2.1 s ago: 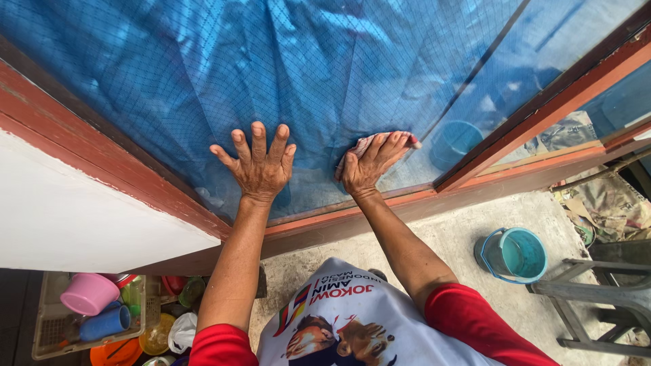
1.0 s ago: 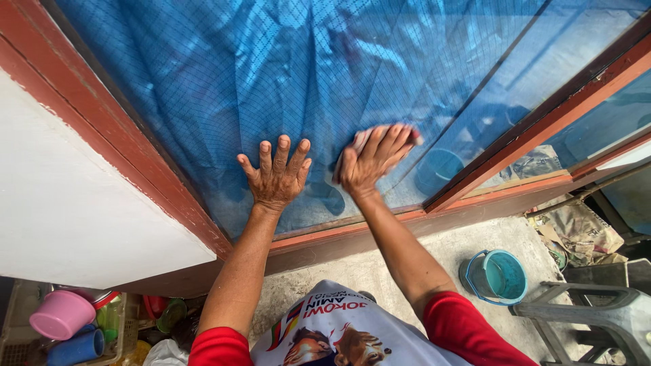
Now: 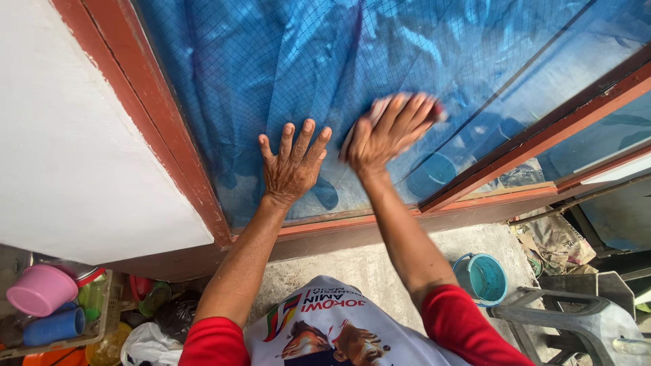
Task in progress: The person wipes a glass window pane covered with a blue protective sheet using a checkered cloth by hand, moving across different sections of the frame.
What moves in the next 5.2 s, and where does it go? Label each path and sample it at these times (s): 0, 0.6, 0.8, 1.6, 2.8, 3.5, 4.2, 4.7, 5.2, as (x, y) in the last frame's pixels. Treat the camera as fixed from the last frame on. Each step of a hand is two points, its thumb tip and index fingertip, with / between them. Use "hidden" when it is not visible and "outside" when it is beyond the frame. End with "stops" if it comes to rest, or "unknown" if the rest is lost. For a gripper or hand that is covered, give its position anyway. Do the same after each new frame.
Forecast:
red and white checkered cloth: (391, 119) (346, 155) (340, 158) (323, 162) (337, 75) (298, 141) (302, 93) (264, 151) (247, 136)
left hand: (323, 147)/(327, 132) (273, 139)/(266, 117) (271, 140)/(266, 116) (272, 140)/(264, 119) (197, 149)/(191, 137) (168, 137)/(161, 123) (155, 145)/(151, 130) (153, 144)/(147, 129) (163, 145)/(152, 131)
right hand: (370, 118)/(404, 97) (321, 161)/(349, 140) (317, 162)/(343, 142) (293, 167)/(316, 145) (290, 78)/(334, 37) (273, 148)/(289, 120) (254, 118)/(280, 69) (226, 170)/(244, 136) (216, 149)/(228, 118)

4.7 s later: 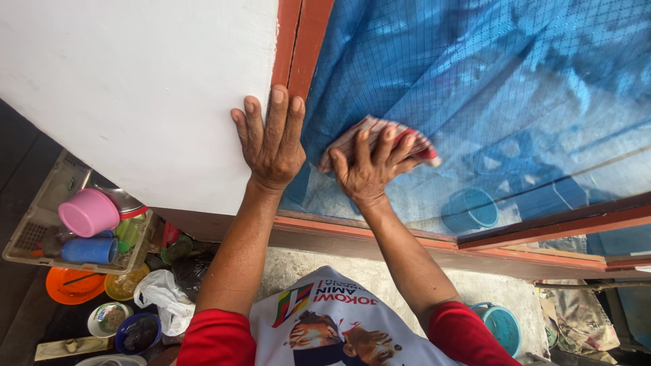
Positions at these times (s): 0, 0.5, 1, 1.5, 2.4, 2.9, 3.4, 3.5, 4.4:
red and white checkered cloth: (378, 142) (373, 124) (403, 59) (333, 170) (342, 167) (466, 68) (373, 145) (388, 117) (365, 130)
left hand: (287, 110)/(297, 96) (294, 113)/(297, 98) (294, 114)/(301, 97) (296, 114)/(299, 102) (299, 114)/(305, 101) (301, 108)/(305, 92) (301, 110)/(304, 98) stops
right hand: (333, 150)/(365, 122) (336, 129)/(364, 103) (349, 63)/(372, 25) (302, 176)/(299, 160) (309, 173)/(312, 156) (398, 64)/(449, 24) (330, 154)/(348, 130) (339, 127)/(364, 99) (319, 142)/(332, 117)

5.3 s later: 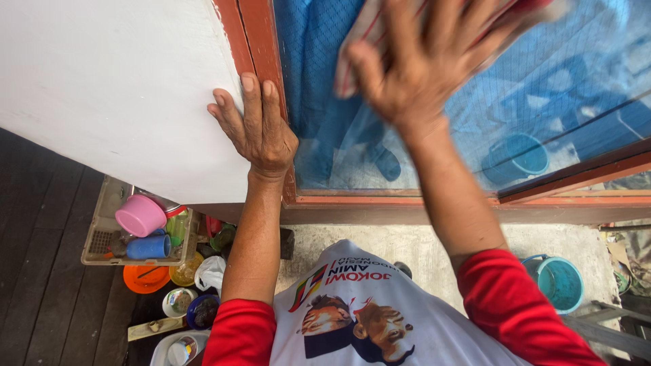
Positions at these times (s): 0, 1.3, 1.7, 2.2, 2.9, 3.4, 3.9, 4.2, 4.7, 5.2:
red and white checkered cloth: (437, 22) (322, 110) (294, 122) (264, 121) (255, 110) (260, 124) (258, 137) (248, 111) (263, 144) (247, 100)
left hand: (273, 97)/(271, 81) (297, 153)/(293, 130) (317, 131)/(294, 111) (296, 116)/(252, 102) (307, 107)/(262, 89) (305, 118)/(259, 108) (292, 131)/(246, 123) (288, 101)/(232, 93) (296, 138)/(249, 133) (291, 95)/(230, 85)
right hand: (355, 46)/outside (323, 134)/(309, 105) (331, 146)/(316, 121) (374, 133)/(398, 102) (361, 142)/(398, 100) (361, 144)/(401, 105) (357, 145)/(391, 102) (385, 138)/(416, 100) (372, 122)/(408, 85) (372, 118)/(411, 82)

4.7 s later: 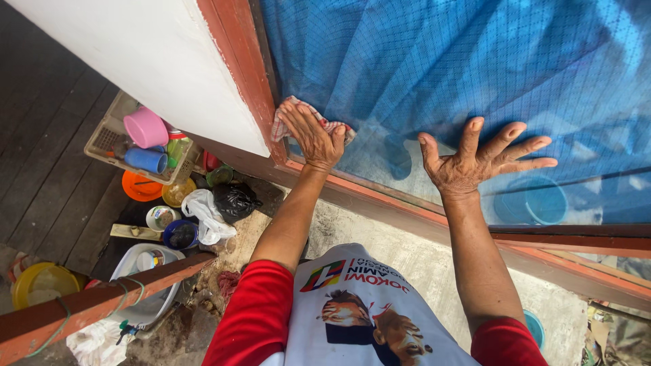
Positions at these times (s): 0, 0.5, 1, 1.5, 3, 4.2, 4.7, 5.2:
red and white checkered cloth: (308, 122) (311, 79) (318, 98) (300, 122) (325, 130) (362, 83) (366, 103) (358, 127)
left hand: (341, 127)/(299, 107) (354, 87)/(301, 59) (353, 103)/(309, 79) (333, 125)/(287, 105) (360, 132)/(319, 112) (409, 86)/(362, 56) (406, 101)/(360, 78) (390, 130)/(349, 109)
right hand: (422, 140)/(475, 121) (424, 137)/(479, 119) (424, 138)/(473, 113) (438, 135)/(498, 116) (442, 136)/(505, 114) (460, 139)/(495, 111) (482, 140)/(532, 115) (481, 146)/(528, 115)

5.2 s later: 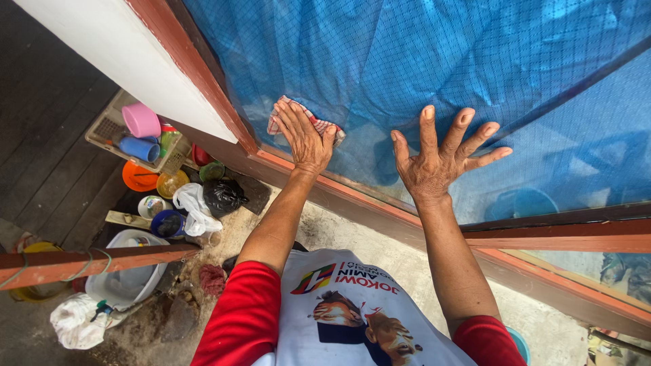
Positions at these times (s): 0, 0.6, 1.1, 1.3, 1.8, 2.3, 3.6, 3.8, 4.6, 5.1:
red and white checkered cloth: (302, 121) (303, 91) (306, 118) (313, 88) (320, 138) (335, 109) (346, 117) (355, 91) (382, 98) (357, 150)
left hand: (333, 125)/(292, 103) (355, 108)/(313, 75) (350, 129)/(311, 102) (365, 104)/(319, 68) (357, 146)/(321, 124) (376, 119)/(336, 89) (387, 127)/(348, 99) (400, 103)/(360, 67) (431, 112)/(396, 75) (392, 159)/(365, 138)
right hand: (397, 136)/(425, 105) (391, 142)/(421, 117) (395, 148)/(429, 124) (398, 147)/(431, 124) (400, 150)/(428, 128) (423, 152)/(452, 136) (433, 155)/(457, 137) (449, 161)/(478, 140) stops

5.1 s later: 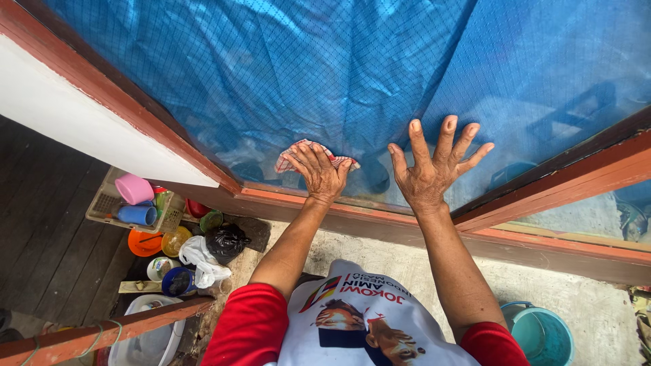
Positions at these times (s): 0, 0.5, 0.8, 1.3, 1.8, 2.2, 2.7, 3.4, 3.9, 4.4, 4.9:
red and white checkered cloth: (313, 160) (301, 100) (314, 156) (327, 111) (332, 165) (341, 118) (346, 163) (352, 136) (354, 151) (358, 160) (370, 141)
left hand: (351, 160)/(314, 147) (352, 99)/(301, 74) (352, 154)/(313, 142) (378, 111)/(328, 88) (368, 165)/(332, 151) (391, 116)/(343, 95) (383, 164)/(352, 151) (396, 135)/(357, 117) (396, 151)/(361, 134) (399, 166)/(372, 149) (417, 150)/(389, 129)
right hand: (392, 146)/(411, 121) (393, 146)/(408, 121) (392, 149)/(408, 126) (413, 144)/(436, 124) (411, 147)/(434, 127) (414, 147)/(436, 126) (413, 148)/(434, 130) (416, 152)/(435, 134) (418, 153)/(432, 134) (447, 158)/(449, 140) (444, 157)/(448, 139)

